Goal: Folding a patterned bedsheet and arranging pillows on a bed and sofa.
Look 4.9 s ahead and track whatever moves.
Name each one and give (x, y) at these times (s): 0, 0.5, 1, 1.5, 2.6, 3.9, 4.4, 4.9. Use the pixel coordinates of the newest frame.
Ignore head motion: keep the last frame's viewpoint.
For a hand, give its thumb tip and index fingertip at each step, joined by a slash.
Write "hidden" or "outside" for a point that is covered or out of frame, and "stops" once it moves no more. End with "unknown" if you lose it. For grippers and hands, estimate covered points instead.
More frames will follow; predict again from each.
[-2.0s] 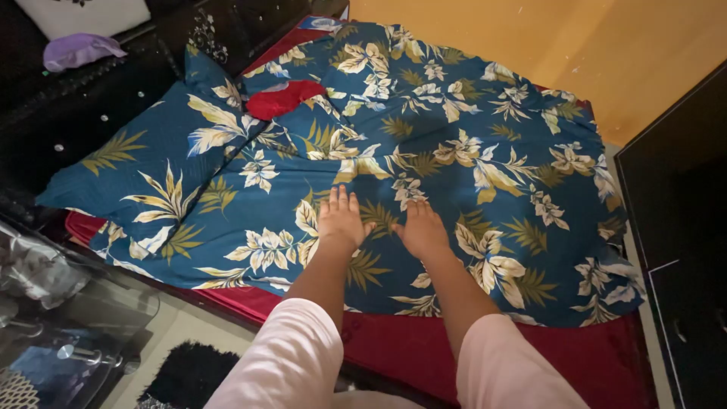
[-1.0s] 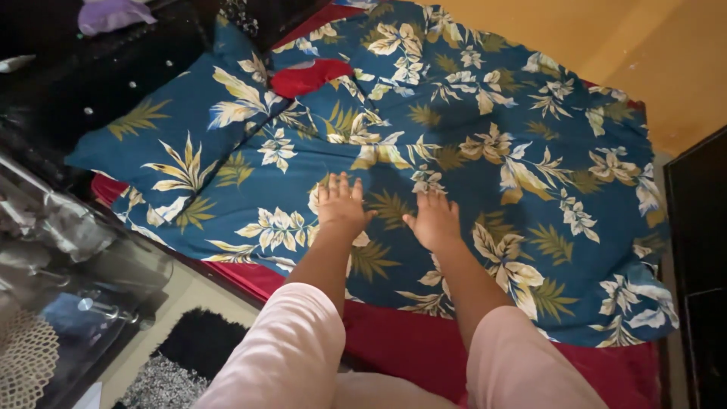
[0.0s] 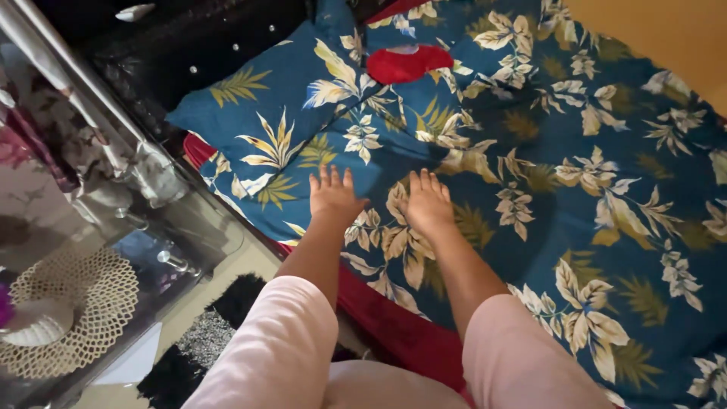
large teal leaf-print pillow: (270, 105) (270, 105) (270, 105) (270, 105) (270, 105) (294, 105) (293, 109) (304, 117)
left hand: (368, 201)/(346, 166) (357, 184)/(337, 152) (329, 151)/(303, 123) (301, 112)/(283, 85) (272, 82)/(254, 54) (268, 67)/(249, 79) (256, 73)/(251, 96) (255, 84)/(247, 106)
right hand: (396, 200)/(415, 170) (389, 183)/(403, 156) (352, 149)/(360, 119) (325, 111)/(337, 85) (301, 110)/(324, 103) (331, 104)/(334, 121) (340, 110)/(340, 126) (350, 111)/(350, 128)

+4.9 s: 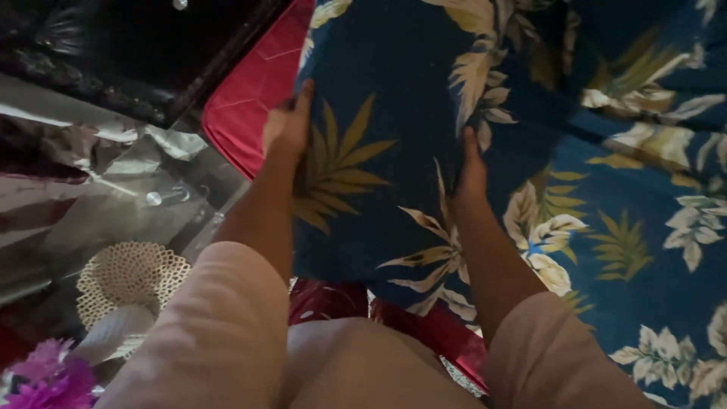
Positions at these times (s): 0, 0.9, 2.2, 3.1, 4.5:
large teal leaf-print pillow: (389, 136) (422, 158) (440, 180) (453, 209) outside
left hand: (308, 82)/(294, 99) (302, 122)/(298, 141) (313, 167)/(319, 167) (322, 211)/(329, 199) outside
right hand: (468, 130)/(457, 132) (532, 136)/(510, 140) (555, 145)/(537, 155) (571, 160)/(559, 162) (394, 309)/(393, 311)

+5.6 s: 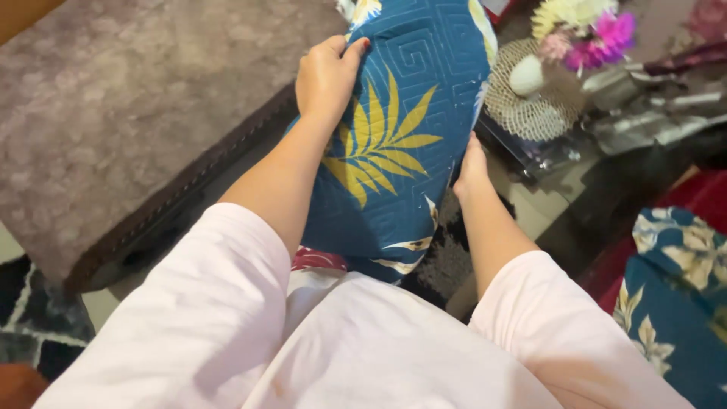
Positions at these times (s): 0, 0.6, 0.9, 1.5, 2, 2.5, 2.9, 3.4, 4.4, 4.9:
large teal leaf-print pillow: (398, 136) (302, 94) (276, 71) (216, 19) outside outside outside stops
left hand: (363, 39)/(351, 59) (196, 7)/(200, 26) outside/(168, 4) outside outside (155, 25)/outside (177, 11)/outside outside (413, 91)/(404, 57) (481, 135)/(485, 105)
right hand: (471, 129)/(445, 126) (364, 79)/(344, 84) (336, 52)/(319, 61) outside/(252, 6) outside outside outside outside (446, 111)/(472, 111) (501, 165)/(527, 171)

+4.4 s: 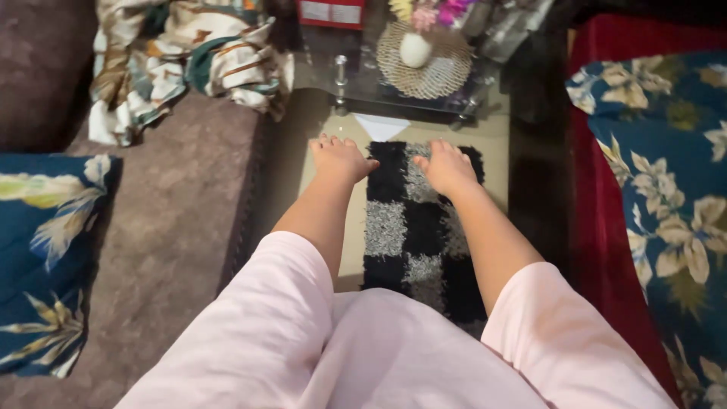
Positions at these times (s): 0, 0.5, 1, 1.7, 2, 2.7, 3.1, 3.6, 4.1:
left hand: (377, 164)/(344, 140) (455, 156)/(435, 127) (531, 116)/(528, 91) (669, 106)/(670, 80) (707, 101)/(709, 79) outside outside outside outside
right hand: (416, 159)/(433, 141) (488, 166)/(509, 154) (569, 134)/(588, 132) (706, 135)/(726, 140) outside outside outside outside outside

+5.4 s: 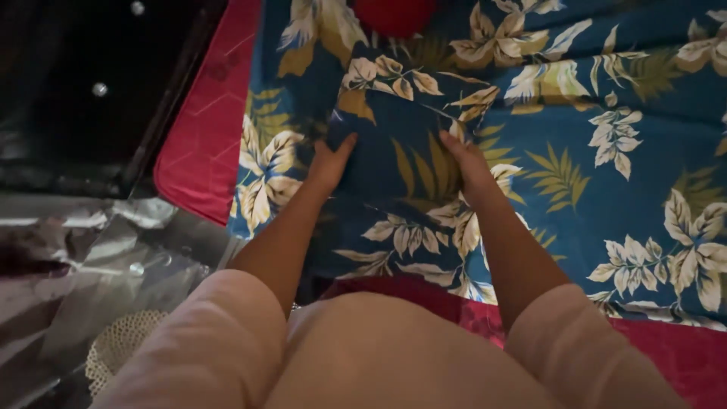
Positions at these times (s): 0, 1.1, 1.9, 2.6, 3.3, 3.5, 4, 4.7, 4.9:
small square teal leaf-print cushion: (403, 148) (356, 291) outside outside outside outside outside outside outside
left hand: (354, 136)/(325, 140) (308, 337)/(287, 345) outside outside outside outside outside outside outside
right hand: (446, 134)/(437, 136) (388, 297)/(378, 282) outside outside outside outside outside outside outside

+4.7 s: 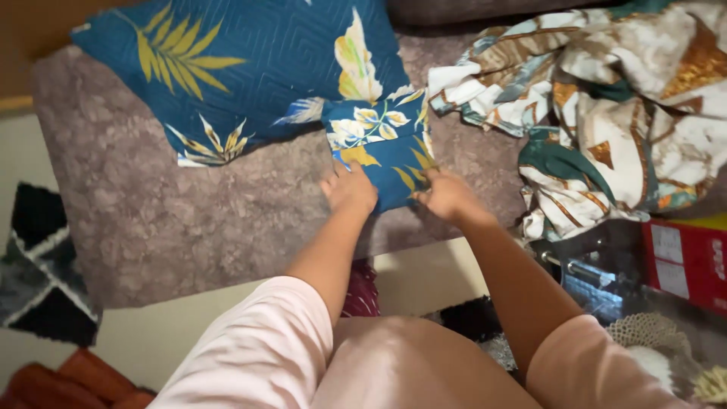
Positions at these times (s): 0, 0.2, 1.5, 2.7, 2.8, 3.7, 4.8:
small square teal leaf-print cushion: (381, 150) (403, 150) (403, 150) hidden hidden hidden hidden
left hand: (376, 189)/(349, 159) (404, 163)/(402, 132) outside outside outside outside outside
right hand: (416, 195)/(426, 172) (467, 208)/(480, 177) outside outside outside outside outside

